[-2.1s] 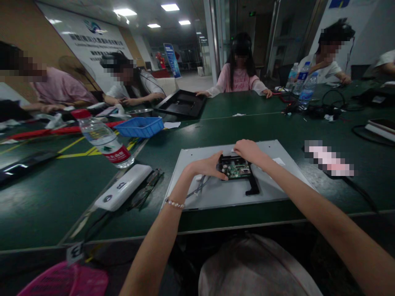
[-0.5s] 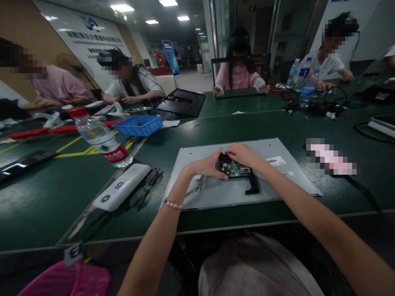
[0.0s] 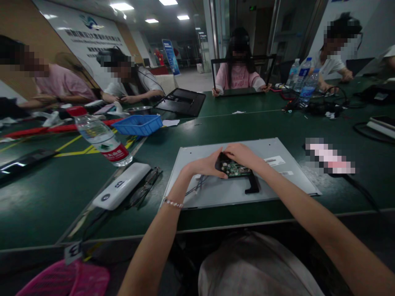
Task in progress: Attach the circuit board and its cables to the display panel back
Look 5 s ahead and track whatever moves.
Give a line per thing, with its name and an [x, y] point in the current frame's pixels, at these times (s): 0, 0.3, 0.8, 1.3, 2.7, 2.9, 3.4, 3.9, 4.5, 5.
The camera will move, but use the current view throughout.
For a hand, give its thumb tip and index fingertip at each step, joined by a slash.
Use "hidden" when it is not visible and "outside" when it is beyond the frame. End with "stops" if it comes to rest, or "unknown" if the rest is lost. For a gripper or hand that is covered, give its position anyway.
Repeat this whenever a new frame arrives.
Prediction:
left hand: [227, 179]/[228, 148] [228, 179]/[228, 149] [227, 179]/[229, 150] [227, 179]/[228, 149] [227, 181]/[228, 148] [227, 181]/[227, 148] [226, 180]/[226, 149] [227, 180]/[226, 149] [227, 180]/[225, 147] [238, 177]/[241, 150]
right hand: [227, 155]/[225, 156] [229, 150]/[230, 153] [228, 154]/[225, 156] [229, 151]/[226, 153] [226, 153]/[224, 152] [226, 153]/[224, 151] [228, 155]/[225, 159] [229, 155]/[225, 158] [242, 151]/[237, 151] [264, 168]/[262, 165]

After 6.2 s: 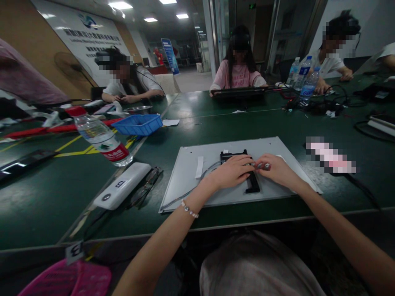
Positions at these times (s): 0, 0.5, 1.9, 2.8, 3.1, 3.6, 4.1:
small white tape piece: [226, 151] [226, 151] [228, 148] [237, 145] [237, 146] [236, 145] [227, 150]
white tape strip: [255, 167] hidden [264, 165] [263, 165] [263, 165] [263, 165] hidden
left hand: [248, 175]/[256, 173] [249, 176]/[257, 174] [225, 151]/[228, 148] [231, 144]/[235, 142] [223, 166]/[226, 144] [225, 177]/[222, 149] [226, 177]/[229, 152]
right hand: [258, 170]/[255, 170] [260, 170]/[258, 172] [271, 167]/[264, 167] [273, 166]/[265, 165] [257, 153]/[251, 151] [237, 146]/[238, 147] [230, 151]/[227, 153]

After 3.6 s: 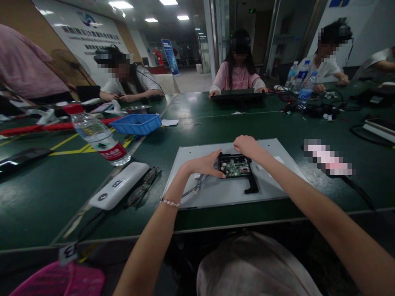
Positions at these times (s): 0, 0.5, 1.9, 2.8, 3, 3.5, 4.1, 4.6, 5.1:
small white tape piece: [235, 146] [226, 151] hidden hidden hidden [226, 152] stops
left hand: [224, 178]/[221, 150] [226, 178]/[229, 153] [226, 178]/[226, 151] [236, 167]/[239, 149] [239, 166]/[245, 151] [249, 175]/[257, 166] [249, 176]/[254, 174] [247, 169]/[255, 163] [224, 153]/[226, 150]
right hand: [237, 147]/[237, 149] [229, 153]/[227, 154] [229, 154]/[223, 157] [265, 168]/[262, 165] [265, 167]/[262, 166] [258, 167]/[255, 167] [258, 170]/[254, 171] stops

